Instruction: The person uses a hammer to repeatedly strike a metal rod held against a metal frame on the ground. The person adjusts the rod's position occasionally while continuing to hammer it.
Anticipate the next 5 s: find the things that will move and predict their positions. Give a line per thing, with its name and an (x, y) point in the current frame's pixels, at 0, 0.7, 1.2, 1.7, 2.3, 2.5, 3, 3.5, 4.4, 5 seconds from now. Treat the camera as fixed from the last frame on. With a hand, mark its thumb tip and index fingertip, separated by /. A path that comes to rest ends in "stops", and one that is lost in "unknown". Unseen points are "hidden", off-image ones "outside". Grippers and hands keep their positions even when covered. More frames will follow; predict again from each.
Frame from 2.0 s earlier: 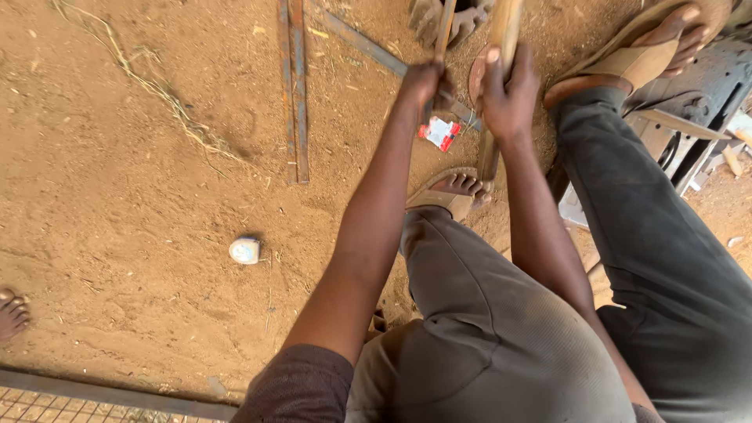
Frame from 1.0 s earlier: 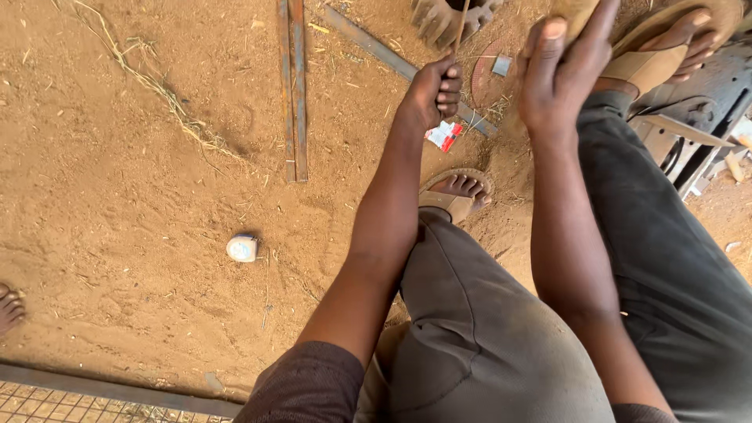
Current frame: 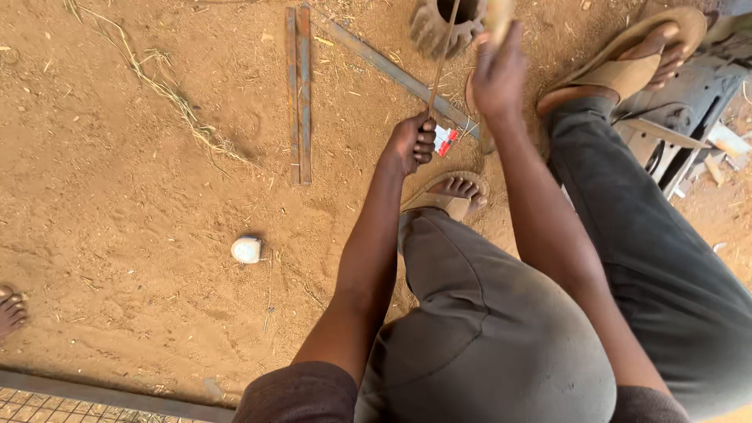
wooden-handled hammer: (498, 29) (500, 70) (500, 71) (496, 66) (481, 30) (492, 39) (495, 76) (497, 78) (487, 31) (504, 68)
flat metal rod: (443, 59) (470, 27) (470, 23) (439, 51) (442, 50) (446, 50) (466, 33) (456, 52) (447, 49) (458, 38)
left hand: (424, 112)/(422, 131) (459, 35)/(481, 51) (459, 24)/(479, 38) (425, 109)/(431, 121) (426, 113)/(432, 128) (427, 113)/(436, 128) (455, 43)/(473, 59) (445, 89)/(456, 105) (430, 97)/(440, 126) (444, 76)/(457, 96)
right hand: (489, 36)/(512, 19) (492, 74)/(501, 76) (489, 76)/(499, 77) (488, 71)/(494, 75) (475, 36)/(486, 29) (484, 43)/(490, 43) (487, 80)/(500, 80) (486, 80)/(497, 84) (478, 40)/(484, 40) (494, 68)/(502, 77)

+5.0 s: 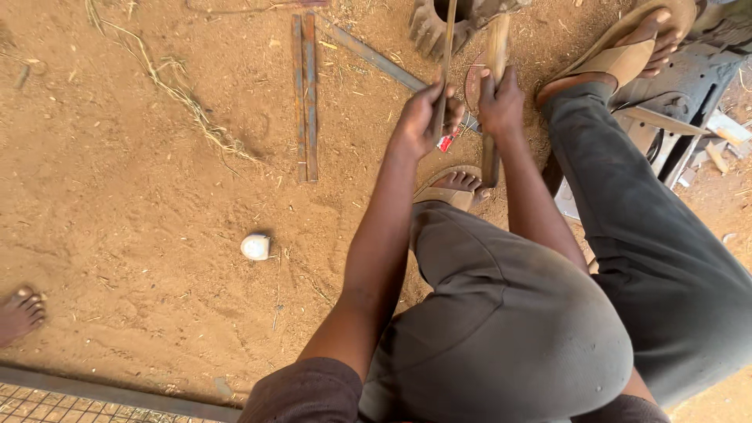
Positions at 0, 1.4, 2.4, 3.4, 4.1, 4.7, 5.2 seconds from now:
wooden-handled hammer: (496, 71) (496, 61) (472, 44) (486, 41) (498, 72) (496, 71) (476, 33)
flat metal rod: (449, 41) (443, 51) (440, 45) (442, 50) (452, 21) (459, 40) (446, 28)
left hand: (437, 78)/(449, 97) (432, 98)/(435, 126) (426, 83)/(437, 114) (425, 107)/(436, 127) (449, 32)/(461, 46) (443, 79)/(447, 107) (435, 56)/(439, 85)
right hand: (486, 70)/(494, 79) (490, 61)/(493, 67) (468, 47)/(477, 48) (478, 47)/(489, 56) (490, 68)/(502, 74) (485, 64)/(492, 76) (472, 36)/(480, 37)

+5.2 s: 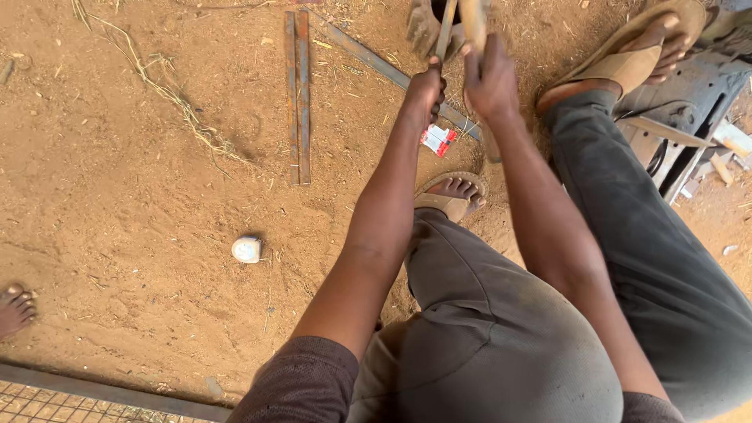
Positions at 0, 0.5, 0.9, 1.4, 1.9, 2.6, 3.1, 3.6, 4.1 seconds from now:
wooden-handled hammer: (476, 38) (477, 41) (477, 42) (484, 50) (493, 27) (487, 129) (495, 154) (490, 152) (492, 74)
flat metal rod: (445, 29) (447, 25) (446, 20) (445, 47) (447, 43) (452, 43) (468, 43) (449, 44) (442, 49)
left hand: (433, 58)/(437, 89) (439, 45)/(446, 75) (440, 35)/(450, 59) (430, 97)/(435, 128) (428, 106)/(432, 137) (444, 53)/(454, 77) (460, 44)/(490, 55) (450, 90)/(455, 101) (431, 99)/(440, 121)
right hand: (472, 41)/(480, 42) (472, 49)/(478, 54) (470, 44)/(480, 45) (480, 46)/(483, 49) (482, 34)/(489, 36) (481, 135)/(491, 140) (480, 160)/(484, 169) (482, 159)/(484, 167) (481, 88)/(484, 83)

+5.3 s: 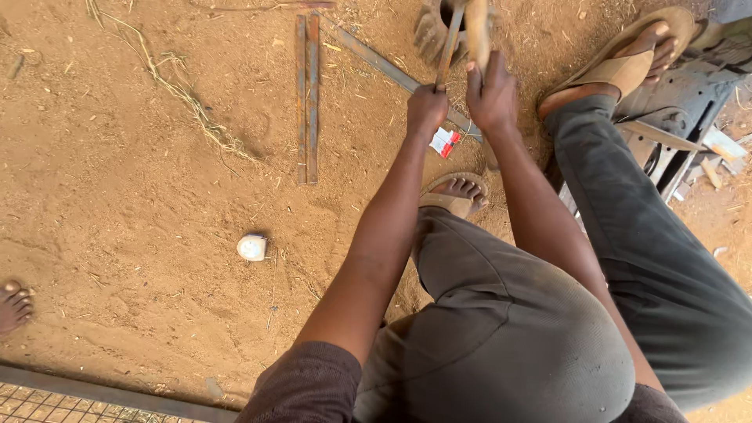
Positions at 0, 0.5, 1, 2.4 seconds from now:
wooden-handled hammer: (479, 49) (489, 123) (485, 135) (477, 36)
flat metal rod: (450, 41) (461, 28) (473, 17) (449, 18)
left hand: (442, 83)/(444, 97) (456, 39)/(470, 56) (464, 6)/(486, 27) (452, 37)/(461, 53)
right hand: (475, 61)/(481, 64) (477, 133)/(489, 135) (477, 145)/(489, 147) (469, 47)/(483, 42)

